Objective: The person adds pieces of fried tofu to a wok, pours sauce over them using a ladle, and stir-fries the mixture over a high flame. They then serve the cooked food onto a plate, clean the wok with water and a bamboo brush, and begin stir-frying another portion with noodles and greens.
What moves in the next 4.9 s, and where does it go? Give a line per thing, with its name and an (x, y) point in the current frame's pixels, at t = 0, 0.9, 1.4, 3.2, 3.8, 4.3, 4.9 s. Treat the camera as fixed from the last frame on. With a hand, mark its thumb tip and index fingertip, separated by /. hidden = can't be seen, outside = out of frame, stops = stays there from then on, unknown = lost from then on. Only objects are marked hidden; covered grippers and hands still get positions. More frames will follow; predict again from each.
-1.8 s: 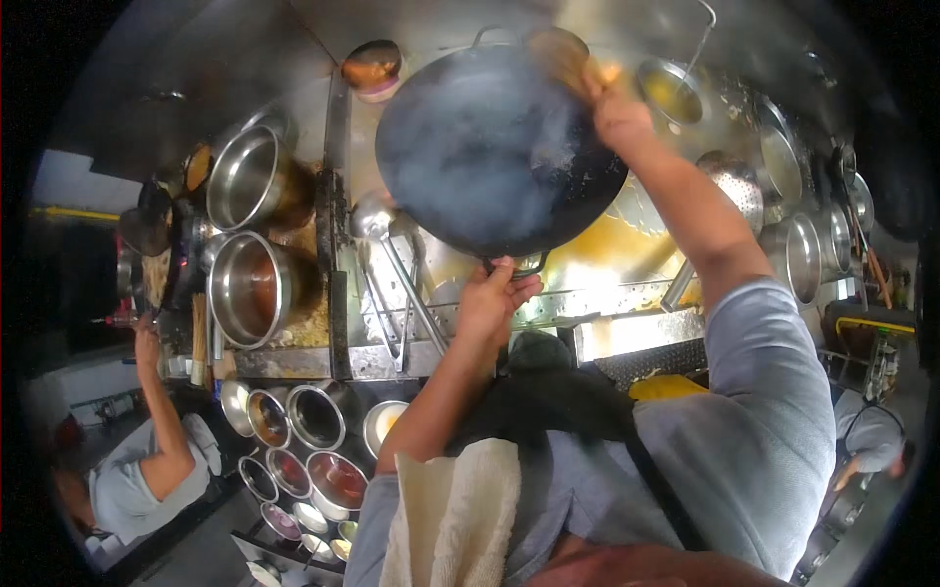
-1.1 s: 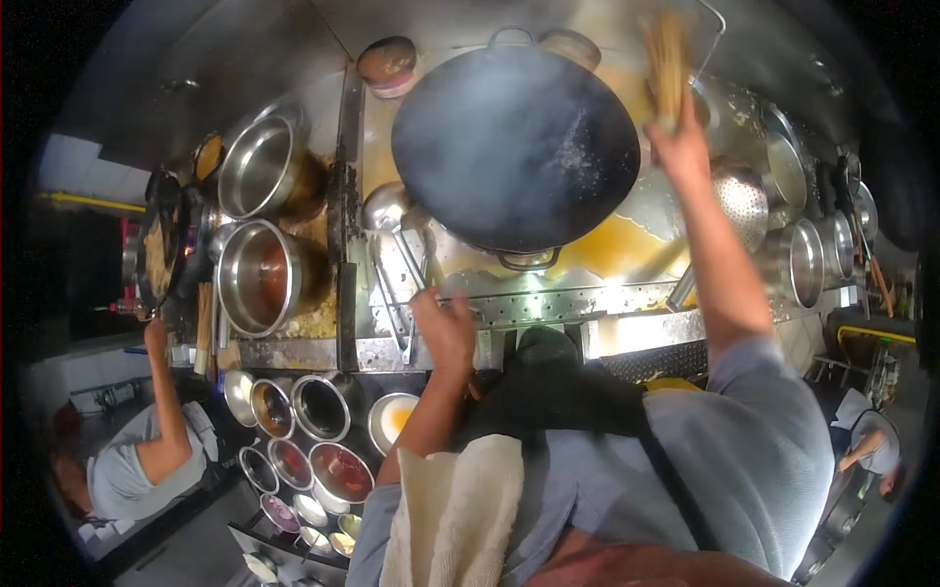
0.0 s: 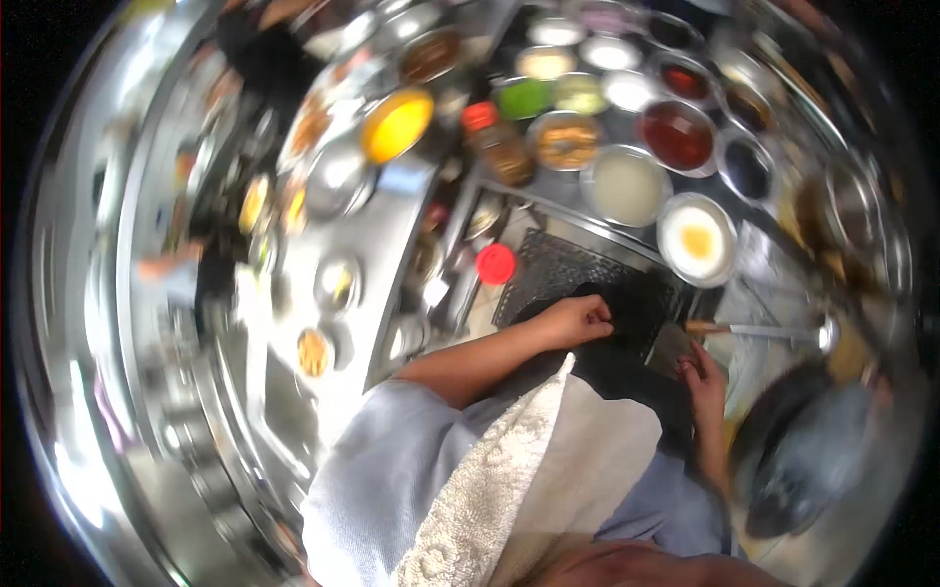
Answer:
small steel tofu bowl: (314, 352) (314, 352) (324, 357) (372, 326) (475, 259) (583, 269) (624, 298)
fried tofu pieces: (311, 352) (311, 352) (322, 360) (368, 329) (471, 259) (584, 271) (625, 299)
left hand: (609, 332)/(604, 319) (337, 385)/(341, 390) (324, 379)/(329, 387) (376, 353)/(379, 342) (443, 278)/(453, 265) (545, 270)/(556, 259) (584, 298)/(597, 290)
right hand: (687, 365)/(692, 342) (453, 310)/(442, 290) (448, 312)/(441, 292) (394, 311)/(403, 314) (549, 397)/(552, 388) (611, 550)/(620, 549) (719, 355)/(723, 356)

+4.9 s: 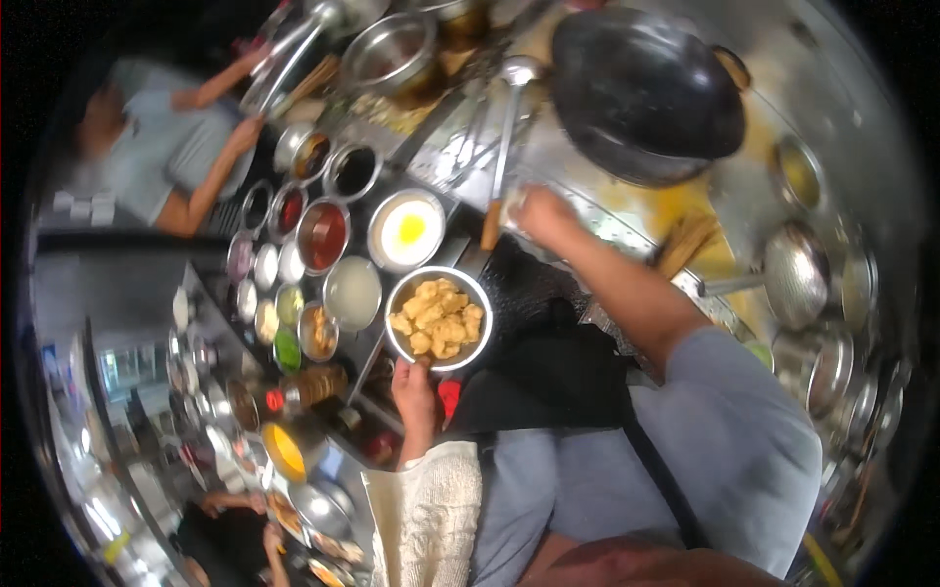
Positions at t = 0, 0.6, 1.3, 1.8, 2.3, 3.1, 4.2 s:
small steel tofu bowl: (438, 318) (397, 379) (357, 458) (338, 486) (328, 484) (326, 480) (303, 477)
steel ladle with wooden handle: (505, 147) (539, 140) (280, 327) (262, 409) (257, 395) (251, 410) (249, 418)
fried tofu pieces: (436, 318) (396, 379) (357, 459) (338, 487) (328, 486) (326, 482) (303, 478)
left hand: (423, 360)/(422, 344) (399, 415)/(398, 406) (374, 484)/(373, 475) (355, 509)/(359, 502) (346, 509)/(346, 498) (342, 505)/(343, 495) (320, 501)/(322, 491)
right hand: (517, 215)/(525, 207) (526, 176)/(532, 180) (347, 362)/(344, 355) (276, 417)/(265, 401) (271, 402)/(261, 389) (261, 429)/(261, 413) (246, 426)/(254, 429)

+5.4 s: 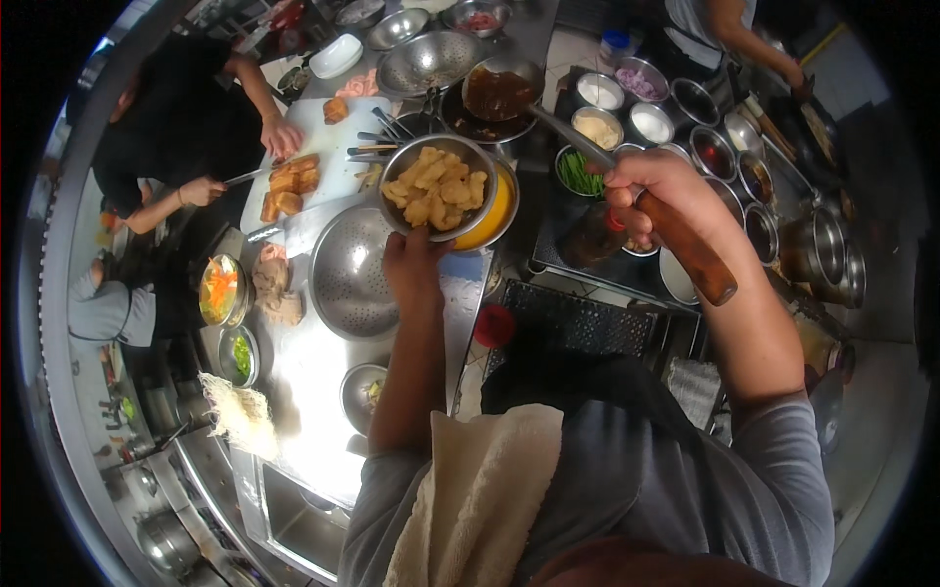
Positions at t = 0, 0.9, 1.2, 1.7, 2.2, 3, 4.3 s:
small steel tofu bowl: (438, 188) (424, 198) (419, 189) (406, 161) (463, 104) (792, 283) (819, 401)
steel ladle with wooden handle: (590, 151) (587, 176) (588, 171) (607, 157) (678, 161) (828, 455) (802, 507)
fried tofu pieces: (435, 188) (421, 199) (416, 190) (403, 161) (460, 106) (791, 283) (820, 400)
left hand: (426, 229)/(427, 231) (410, 238)/(417, 240) (404, 230)/(411, 231) (392, 200)/(397, 206) (456, 149)/(442, 140) (782, 275)/(776, 275) (817, 389)/(811, 388)
right hand: (619, 171)/(597, 174) (615, 197)/(589, 196) (626, 206)/(600, 202) (647, 188)/(611, 183) (727, 213)/(672, 194) (800, 503)/(809, 471) (782, 531)/(788, 512)

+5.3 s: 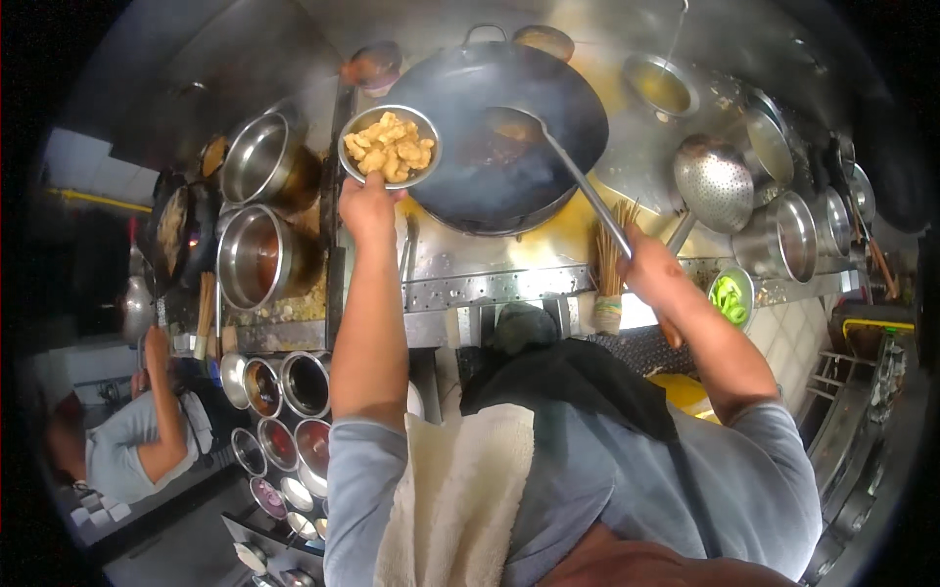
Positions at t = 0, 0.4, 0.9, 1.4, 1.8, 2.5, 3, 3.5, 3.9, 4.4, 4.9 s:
small steel tofu bowl: (389, 147) (387, 194) (320, 322) (317, 362) (318, 375) (352, 224) (397, 136) (465, 74) (372, 129) (522, 530) outside
steel ladle with wooden handle: (587, 191) (605, 177) (346, 246) (282, 263) (278, 274) (561, 154) (575, 187) (618, 179) (577, 169) hidden hidden
dark gray cloth: hidden hidden hidden hidden hidden hidden hidden hidden hidden (500, 270) (511, 287)
fried tofu pieces: (388, 147) (384, 196) (320, 324) (318, 362) (318, 375) (349, 227) (398, 136) (506, 129) (491, 149) stops
left hand: (377, 171)/(378, 171) (377, 228)/(381, 223) (324, 355)/(331, 351) (329, 394)/(331, 388) (331, 406)/(334, 400) (342, 261)/(348, 259) (381, 161)/(381, 158) (446, 105)/(437, 97) (380, 168)/(375, 164) (547, 537)/(544, 529) outside
right hand: (628, 264)/(630, 244) (657, 255)/(622, 237) (399, 272)/(377, 268) (306, 271)/(320, 269) (298, 274)/(306, 277) (625, 217)/(606, 172) (623, 240)/(607, 204) (661, 262)/(654, 209) (630, 223)/(618, 189) (621, 159)/(613, 142) (614, 153)/(604, 135)

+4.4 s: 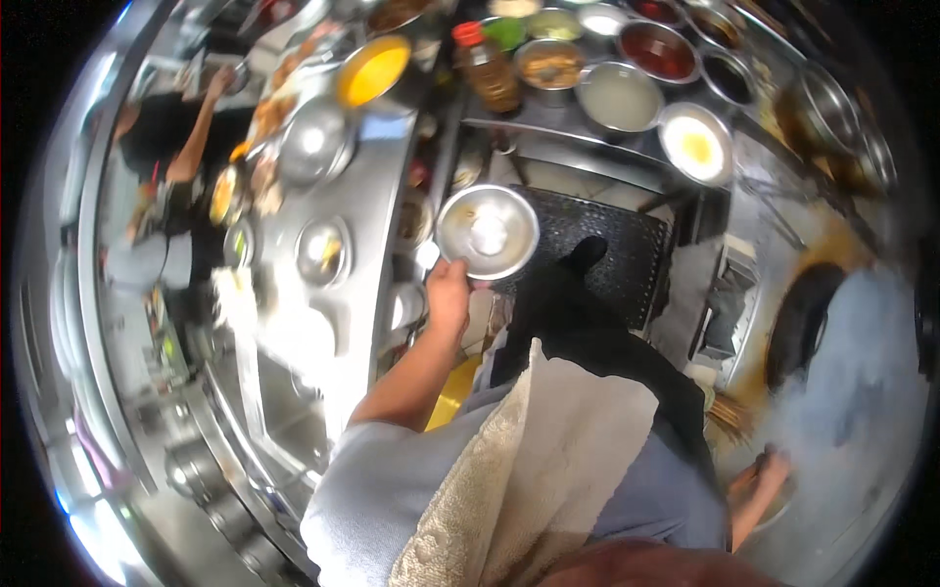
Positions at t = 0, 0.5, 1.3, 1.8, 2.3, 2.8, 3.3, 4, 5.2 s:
black wok: (859, 345) (859, 345) (859, 345) (859, 345) (847, 363) (839, 346) (839, 355) (858, 371) (847, 362)
small steel tofu bowl: (486, 232) (257, 271) hidden hidden hidden hidden hidden hidden hidden
steel ladle with wooden handle: hidden hidden (806, 412) (795, 438) (789, 425) (798, 417) (800, 417) (797, 421) (801, 400)
dark gray cloth: (726, 301) (714, 306) (692, 315) (775, 307) (774, 337) (740, 312) (751, 323) (818, 331) (768, 326)
fried tofu pieces: (852, 361) (852, 361) (852, 361) (852, 361) (864, 374) (880, 370) (883, 370) hidden (858, 378)
left hand: (468, 261)/(475, 258) (274, 277)/(284, 275) (712, 312)/(725, 321) (819, 300)/(798, 311) (803, 346)/(802, 353) (768, 308)/(763, 313) (771, 318)/(763, 323) (833, 311)/(823, 335) (781, 322)/(779, 332)
right hand: (772, 448)/(781, 446) (779, 444)/(788, 440) (781, 432)/(794, 432) (746, 468)/(758, 472) (734, 485)/(759, 473) (736, 459)/(763, 455) (733, 444)/(762, 449) (775, 445)/(794, 440) (744, 432)/(765, 431)

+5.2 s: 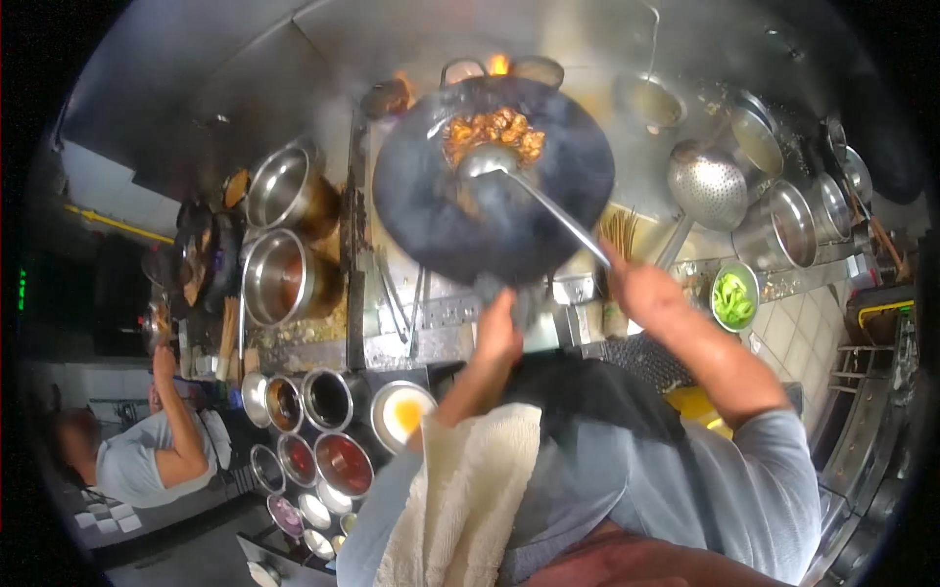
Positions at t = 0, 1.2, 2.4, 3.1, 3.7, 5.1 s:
black wok: (493, 181) (491, 192) (476, 167) (491, 159) stops
steel ladle with wooden handle: (562, 220) (581, 214) (566, 230) (623, 215) (614, 212) (640, 203)
dark gray cloth: (517, 298) (511, 314) (491, 255) (506, 248) stops
fried tofu pieces: (493, 138) (476, 109) (473, 166) (493, 162) stops
left hand: (506, 287)/(515, 279) (512, 303)/(520, 292) (494, 245)/(508, 242) (497, 228)/(506, 226) (504, 223)/(513, 222) (493, 220)/(508, 222)
right hand: (626, 287)/(613, 249) (650, 295)/(634, 244) (644, 286)/(620, 244) (655, 310)/(660, 266) (653, 295)/(652, 256) (670, 294)/(671, 249)

